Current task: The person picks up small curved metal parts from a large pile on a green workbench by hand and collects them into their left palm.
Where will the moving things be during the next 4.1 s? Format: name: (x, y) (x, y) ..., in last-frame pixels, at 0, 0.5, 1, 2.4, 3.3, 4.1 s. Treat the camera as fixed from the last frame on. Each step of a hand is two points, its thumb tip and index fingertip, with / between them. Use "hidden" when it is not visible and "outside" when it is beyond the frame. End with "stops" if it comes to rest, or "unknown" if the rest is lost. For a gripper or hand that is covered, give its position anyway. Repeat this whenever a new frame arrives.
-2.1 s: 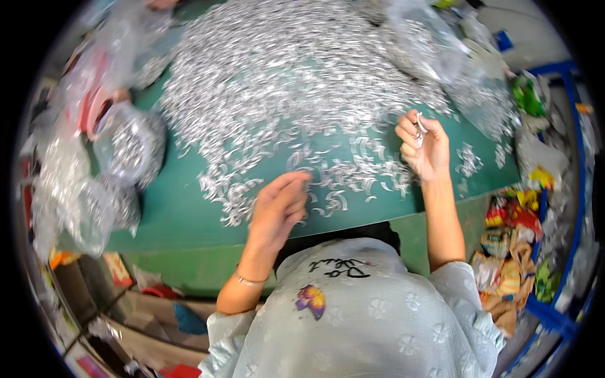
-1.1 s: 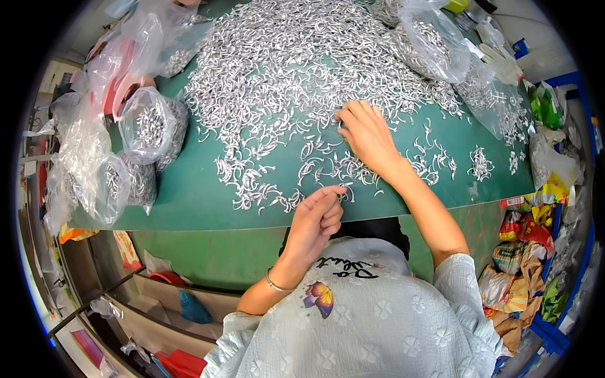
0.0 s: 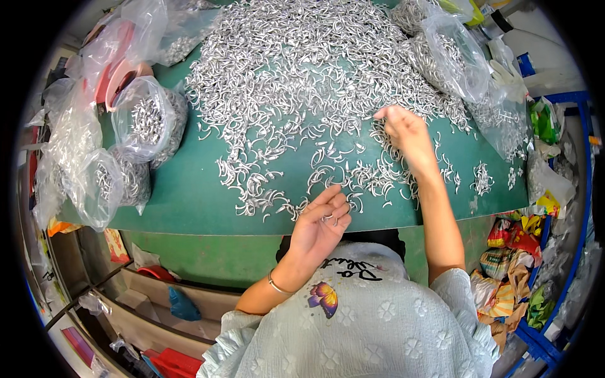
bunch of curved metal parts: (329, 218) (333, 207) (343, 194) (320, 208) (299, 155) (320, 208)
left hand: (333, 207)/(338, 185) (329, 193)/(342, 176) (327, 169)/(354, 158) (324, 194)/(332, 179) (295, 131)/(307, 135) (326, 191)/(338, 179)
right hand: (384, 113)/(376, 119) (376, 123)/(369, 143) (359, 129)/(368, 127) (386, 150)/(386, 143) (382, 124)/(374, 124) (358, 118)/(365, 112)

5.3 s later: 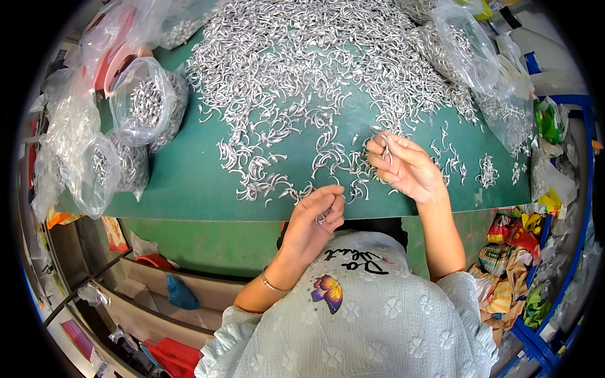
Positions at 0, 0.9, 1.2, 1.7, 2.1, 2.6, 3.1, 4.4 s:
bunch of curved metal parts: (321, 217) (318, 214) (315, 216) (313, 220) (313, 212) (312, 203) (311, 193) (265, 190)
few curved metal parts: (387, 151) hidden hidden (361, 149) hidden hidden hidden (383, 175)
left hand: (328, 197)/(341, 189) (316, 191)/(338, 200) (313, 194)/(334, 202) (313, 199)/(332, 205) (309, 205)/(329, 212) (309, 209)/(328, 215) (320, 191)/(312, 181) (248, 170)/(263, 175)
right hand: (389, 137)/(382, 140) (321, 147)/(321, 137) (356, 134)/(355, 128) (338, 159)/(338, 156) (326, 168)/(329, 159) (363, 141)/(361, 130) (347, 158)/(352, 148) (360, 170)/(357, 169)

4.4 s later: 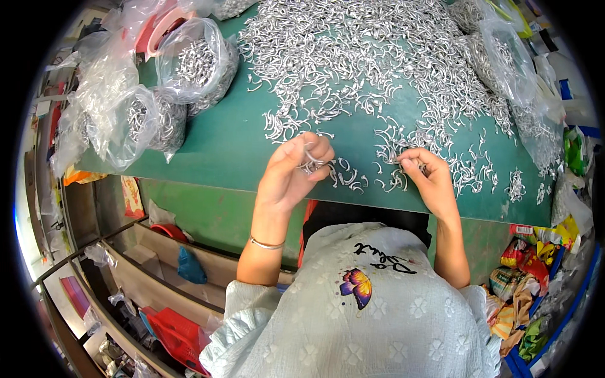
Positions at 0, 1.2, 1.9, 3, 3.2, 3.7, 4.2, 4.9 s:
bunch of curved metal parts: (311, 163) hidden (268, 144) (307, 111) (314, 105) (227, 135) (225, 142) (219, 147)
few curved metal parts: (423, 169) (389, 165) (395, 160) hidden hidden (399, 173) hidden hidden
left hand: (297, 140)/(312, 147) (333, 146)/(331, 134) (264, 113)/(263, 122) (348, 120)/(345, 112) (336, 98)/(336, 111) (238, 121)/(236, 128) (232, 132)/(221, 127) (225, 138)/(217, 132)
right hand: (401, 161)/(398, 160) (372, 164)/(370, 160) (373, 156)/(366, 159) (397, 146)/(382, 152) (402, 146)/(388, 152) (372, 165)/(372, 162) (310, 185)/(310, 175) (460, 157)/(448, 150)

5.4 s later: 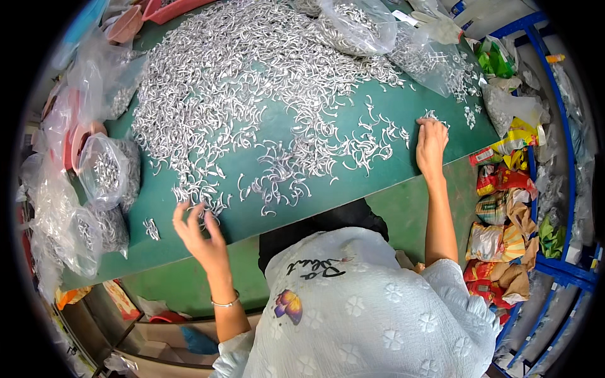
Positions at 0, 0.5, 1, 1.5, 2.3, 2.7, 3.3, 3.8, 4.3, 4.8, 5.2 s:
left hand: (206, 214)/(201, 205) (293, 180)/(296, 159) (302, 179)/(307, 160) (260, 168)/(263, 148) (258, 193)/(265, 176) (276, 175)/(279, 163) (272, 186)/(267, 169) (227, 170)/(227, 158) (275, 195)/(269, 178) (268, 173)/(266, 154) (266, 165)/(264, 154)
right hand: (422, 127)/(422, 120) (319, 180)/(328, 145) (347, 165)/(344, 147) (314, 196)/(307, 166) (365, 125)/(359, 117) (330, 156)/(323, 145) (347, 142)/(346, 124) (315, 180)/(299, 176) (312, 172)/(306, 159) (324, 159)/(320, 153) (316, 136)/(318, 132)

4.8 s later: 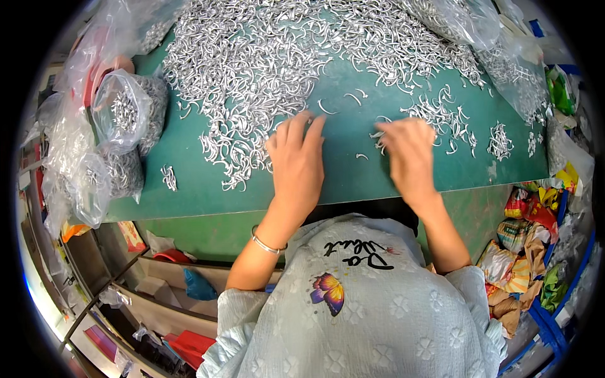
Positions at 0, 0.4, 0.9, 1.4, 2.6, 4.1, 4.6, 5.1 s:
left hand: (318, 139)/(321, 118) (317, 129)/(317, 116) (325, 159)/(329, 139) (367, 192)/(375, 173) (368, 189)/(381, 183) (368, 198)/(381, 185) (363, 196)/(379, 186) (359, 194)/(374, 185)
right hand: (385, 140)/(383, 133) (383, 112)/(386, 108) (366, 156)/(361, 150) (397, 167)/(401, 146) (442, 150)/(451, 145) (420, 133)/(423, 130) (414, 129)/(416, 120) (403, 141)/(408, 129)

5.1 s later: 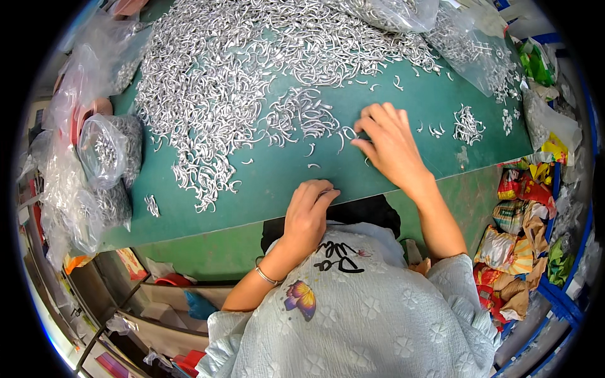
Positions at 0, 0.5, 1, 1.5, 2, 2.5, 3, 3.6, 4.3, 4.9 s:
right hand: (359, 143)/(362, 131) (352, 144)/(357, 131) (346, 132)/(351, 130) (385, 149)/(384, 144) (390, 151)/(394, 146) (390, 156)/(398, 140) (387, 153)/(392, 151) (393, 153)/(397, 151) (443, 135)/(445, 131) (427, 129)/(428, 127)

